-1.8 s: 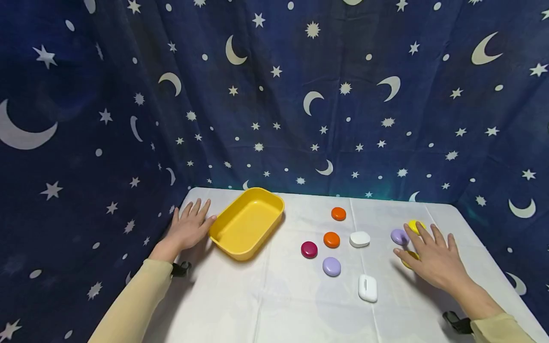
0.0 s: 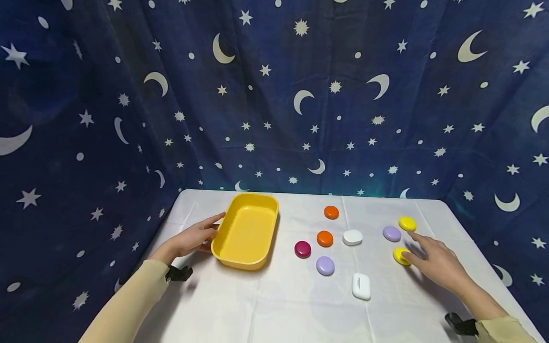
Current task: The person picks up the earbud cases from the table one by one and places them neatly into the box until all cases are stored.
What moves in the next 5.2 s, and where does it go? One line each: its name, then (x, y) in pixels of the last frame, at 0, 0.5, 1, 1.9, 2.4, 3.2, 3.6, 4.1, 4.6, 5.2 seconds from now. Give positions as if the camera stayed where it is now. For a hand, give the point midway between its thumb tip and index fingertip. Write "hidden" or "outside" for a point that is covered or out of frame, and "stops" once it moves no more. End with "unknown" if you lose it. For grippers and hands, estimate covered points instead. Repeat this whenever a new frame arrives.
yellow plastic box: (246, 232) (253, 242) (255, 246) stops
round yellow earbud case: (402, 256) (402, 256) (402, 256) (402, 256) (404, 255) (403, 255) (396, 250) (337, 223) (283, 223) (261, 238)
left hand: (222, 225) (227, 238) (227, 235) (230, 234) stops
right hand: (410, 245) (408, 250) (407, 255) (406, 257) (406, 257) (406, 258) (399, 252) (339, 225) (285, 226) (262, 242)

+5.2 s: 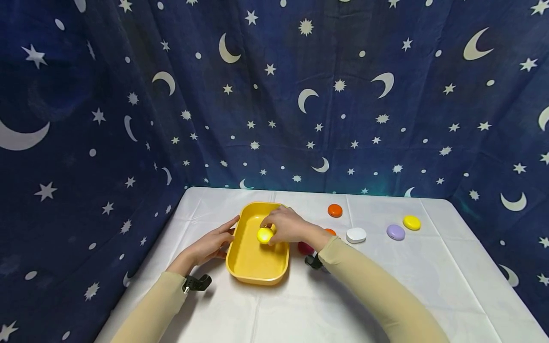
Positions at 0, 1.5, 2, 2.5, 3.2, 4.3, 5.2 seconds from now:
round lavender earbud case: (395, 232) (395, 232) (395, 232) (395, 232) (395, 232) (395, 232) (342, 211)
right hand: (266, 238) (318, 218) (364, 215) (392, 221) (401, 233) (402, 235) (345, 212)

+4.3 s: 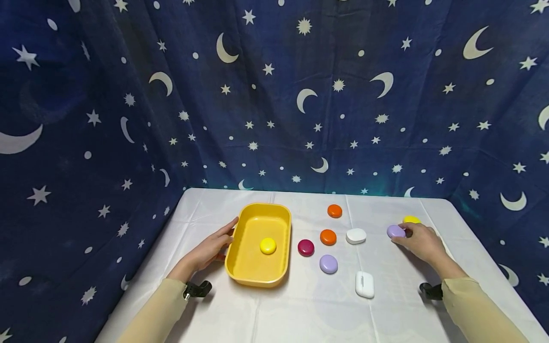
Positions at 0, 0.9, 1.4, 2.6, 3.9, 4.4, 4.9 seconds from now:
round lavender earbud case: (395, 232) (342, 212) (287, 214) (250, 238) stops
right hand: (402, 235) (345, 213) (288, 216) (251, 241) (304, 225) (361, 223) (403, 222)

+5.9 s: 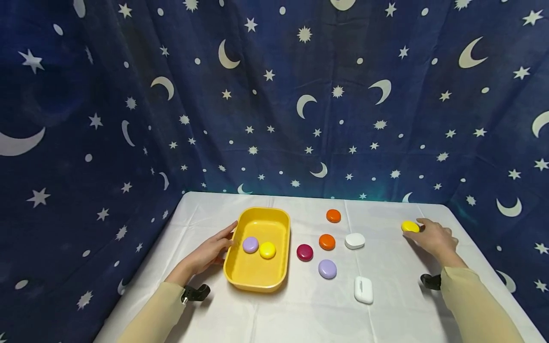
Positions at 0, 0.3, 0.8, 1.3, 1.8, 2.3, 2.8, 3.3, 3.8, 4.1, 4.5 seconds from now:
round yellow earbud case: (410, 227) (410, 227) (410, 227) (409, 227) (388, 214) (334, 214) (295, 223) (269, 237) (258, 254) (255, 256) (250, 261)
right hand: (418, 229) (418, 231) (418, 231) (418, 232) (393, 216) (338, 216) (298, 225) (270, 240) (259, 256) stops

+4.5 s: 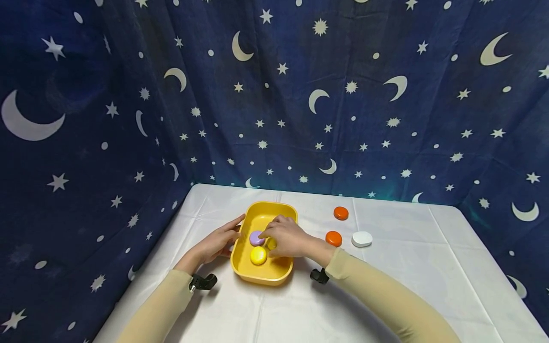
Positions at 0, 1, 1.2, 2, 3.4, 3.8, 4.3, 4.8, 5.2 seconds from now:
oval white earbud case: (362, 239) (362, 239) (362, 239) (362, 239) (363, 240) (362, 240) (363, 240) (360, 236) (343, 221)
right hand: (265, 249) (327, 222) (350, 223) (369, 235) (364, 241) (364, 242) (364, 242) (362, 238) (346, 223)

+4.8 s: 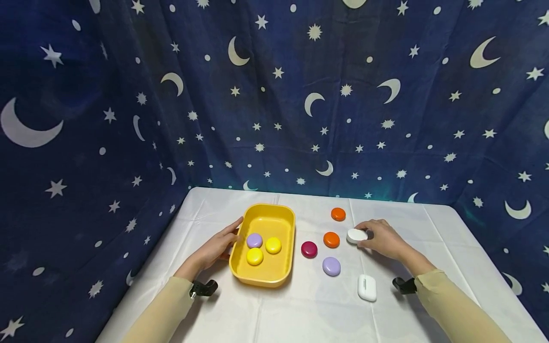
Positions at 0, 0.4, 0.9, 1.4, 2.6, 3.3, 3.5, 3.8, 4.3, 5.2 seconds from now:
oval white earbud case: (357, 236) (340, 222) (307, 219) (280, 234) (275, 259) stops
right hand: (359, 238) (343, 224) (309, 222) (283, 239) (276, 250) (294, 231) (305, 226) (319, 224) (331, 228) (335, 240)

